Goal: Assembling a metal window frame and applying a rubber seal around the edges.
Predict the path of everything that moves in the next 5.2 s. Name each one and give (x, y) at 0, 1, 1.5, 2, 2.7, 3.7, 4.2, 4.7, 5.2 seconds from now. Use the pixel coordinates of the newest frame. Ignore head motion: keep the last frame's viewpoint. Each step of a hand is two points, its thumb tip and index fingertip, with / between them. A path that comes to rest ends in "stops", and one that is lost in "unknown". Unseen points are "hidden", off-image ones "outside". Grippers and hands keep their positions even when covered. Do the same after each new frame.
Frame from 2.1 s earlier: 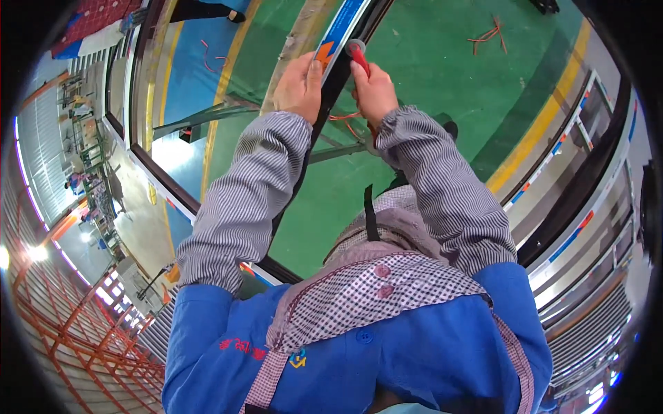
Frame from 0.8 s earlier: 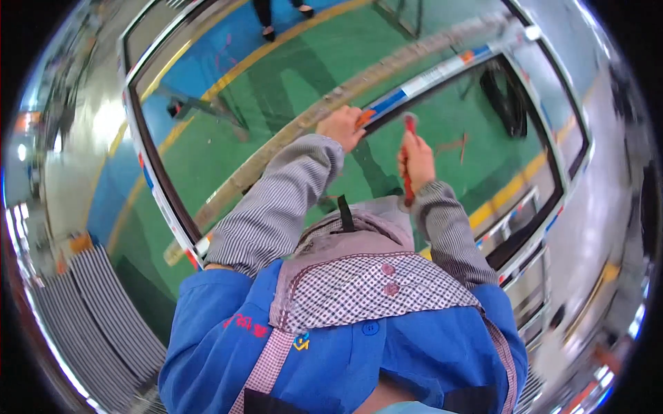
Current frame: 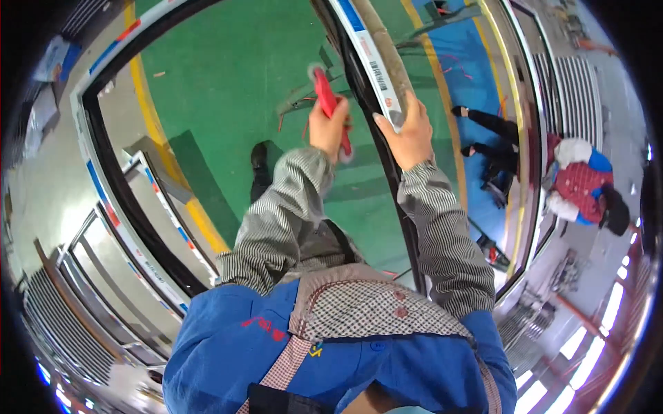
red double-wheel seal roller: (329, 110) (351, 71) (341, 71) (354, 140) (382, 192) (364, 98) (350, 54) (360, 97) (389, 169)
left hand: (354, 104)/(349, 100) (367, 74)/(357, 73) (356, 74)/(349, 72) (357, 137)/(358, 138) (385, 173)/(382, 170) (364, 81)/(362, 84) (347, 38)/(346, 43) (365, 94)/(363, 96) (393, 163)/(382, 165)
right hand: (382, 117)/(411, 94) (376, 99)/(398, 83) (373, 81)/(397, 68) (377, 68)/(405, 52) (400, 75)/(410, 65) (402, 86)/(409, 74) (405, 102)/(409, 80) (406, 87)/(410, 74) (408, 74)/(405, 67)

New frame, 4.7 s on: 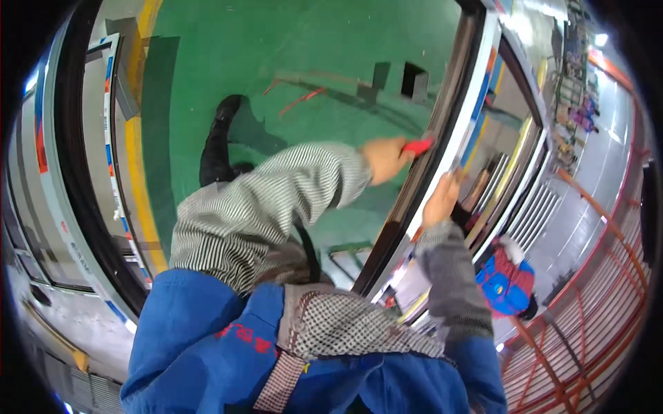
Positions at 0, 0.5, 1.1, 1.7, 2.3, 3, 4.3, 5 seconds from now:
red double-wheel seal roller: (402, 151) (380, 229) (377, 203) (371, 226) (384, 214) (413, 149) (424, 87) (439, 56)
left hand: (411, 155)/(403, 150) (388, 227)/(376, 220) (381, 216)/(369, 210) (376, 234)/(364, 228) (384, 227)/(372, 219) (417, 165)/(399, 157) (428, 76)/(421, 78) (447, 58)/(430, 56)
right hand: (446, 174)/(453, 161) (462, 172)/(457, 156) (447, 174)/(445, 158) (442, 196)/(441, 182) (435, 216)/(435, 204) (429, 209)/(433, 198) (393, 95)/(416, 82) (492, 83)/(484, 71)

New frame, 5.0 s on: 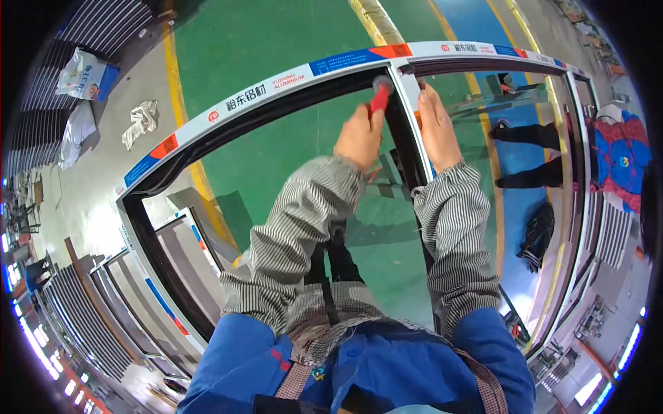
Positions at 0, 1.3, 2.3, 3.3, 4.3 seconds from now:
red double-wheel seal roller: (375, 114) (356, 95) (345, 117) (281, 123) (199, 171)
left hand: (379, 111)/(373, 118) (297, 96)/(292, 62) (303, 92)/(305, 55) (285, 77)/(276, 51) (200, 121)/(198, 87)
right hand: (425, 94)/(419, 83) (333, 87)/(341, 88) (344, 112)/(332, 111) (287, 108)/(287, 106) (205, 150)/(208, 147)

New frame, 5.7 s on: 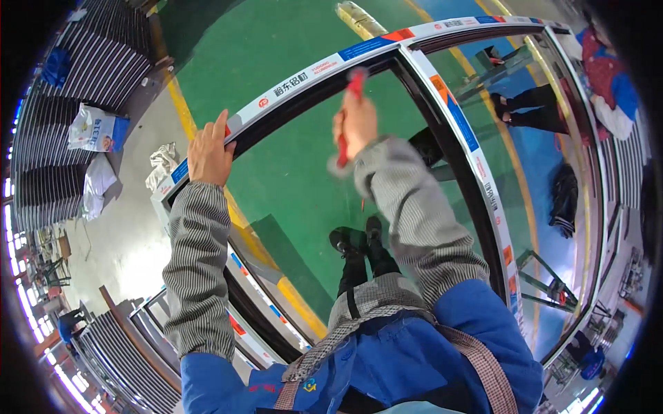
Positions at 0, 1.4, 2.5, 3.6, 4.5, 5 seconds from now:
red double-wheel seal roller: (349, 119) (211, 172) (265, 182) (283, 179) (211, 171) (248, 140)
right hand: (362, 84)/(356, 100) (215, 156)/(206, 134) (210, 159)/(186, 143) (185, 168)/(179, 148) (203, 107)/(228, 94) (202, 98)/(229, 95)

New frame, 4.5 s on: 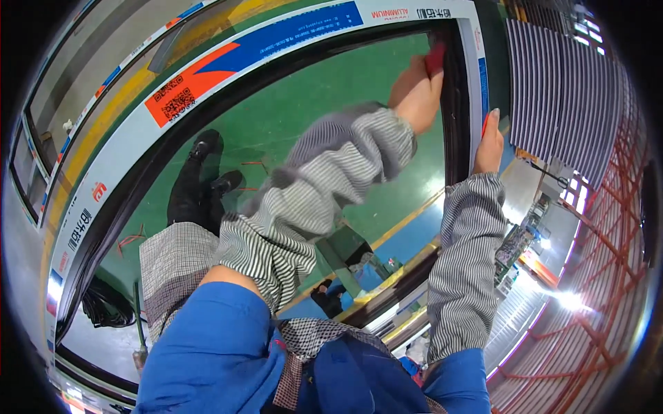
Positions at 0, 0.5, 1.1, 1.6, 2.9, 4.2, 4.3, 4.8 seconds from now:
red double-wheel seal roller: (430, 70) (441, 128) (439, 159) (433, 139) (386, 144) (372, 58) (376, 62) (381, 63)
left hand: (444, 89)/(433, 89) (446, 132)/(435, 130) (447, 163)/(433, 158) (450, 123)/(440, 126) (408, 122)/(406, 111) (455, 92)/(474, 87) (457, 78)/(487, 81) (394, 11)/outside
right hand: (499, 119)/(480, 123) (506, 124)/(480, 124) (503, 125)/(477, 123) (506, 127)/(478, 121) (398, 146)/(391, 122) (380, 59)/(358, 52) (384, 60)/(360, 58) (388, 56)/(360, 55)

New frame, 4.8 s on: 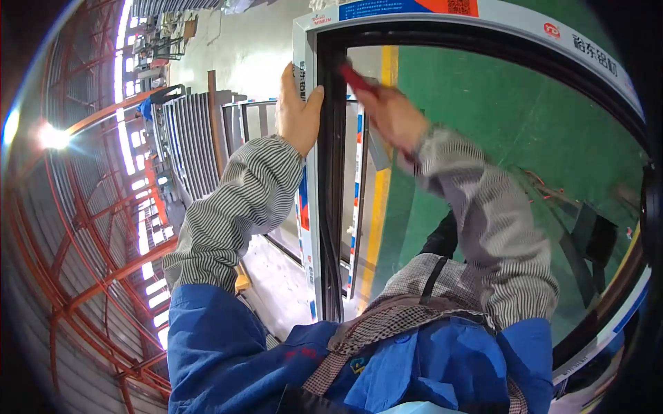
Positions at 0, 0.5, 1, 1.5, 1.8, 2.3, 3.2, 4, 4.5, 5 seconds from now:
red double-wheel seal roller: (370, 98) (346, 65) (343, 65) (367, 127) (357, 166) (349, 228) (341, 117) (355, 67) (340, 64) (365, 139)
left hand: (318, 90)/(288, 67) (321, 93)/(292, 68) (323, 90)/(292, 69) (316, 85)/(289, 72) (314, 86)/(286, 73) (314, 86)/(283, 72) (288, 78)/(298, 73) (301, 77)/(302, 74) (319, 81)/(293, 70) (313, 80)/(291, 74)
right hand: (354, 102)/(364, 110) (327, 74)/(344, 72) (327, 69)/(337, 69) (361, 118)/(359, 121) (347, 158)/(349, 160) (342, 220)/(347, 217) (325, 127)/(331, 117) (334, 70)/(338, 59) (328, 68)/(339, 59) (360, 127)/(365, 120)

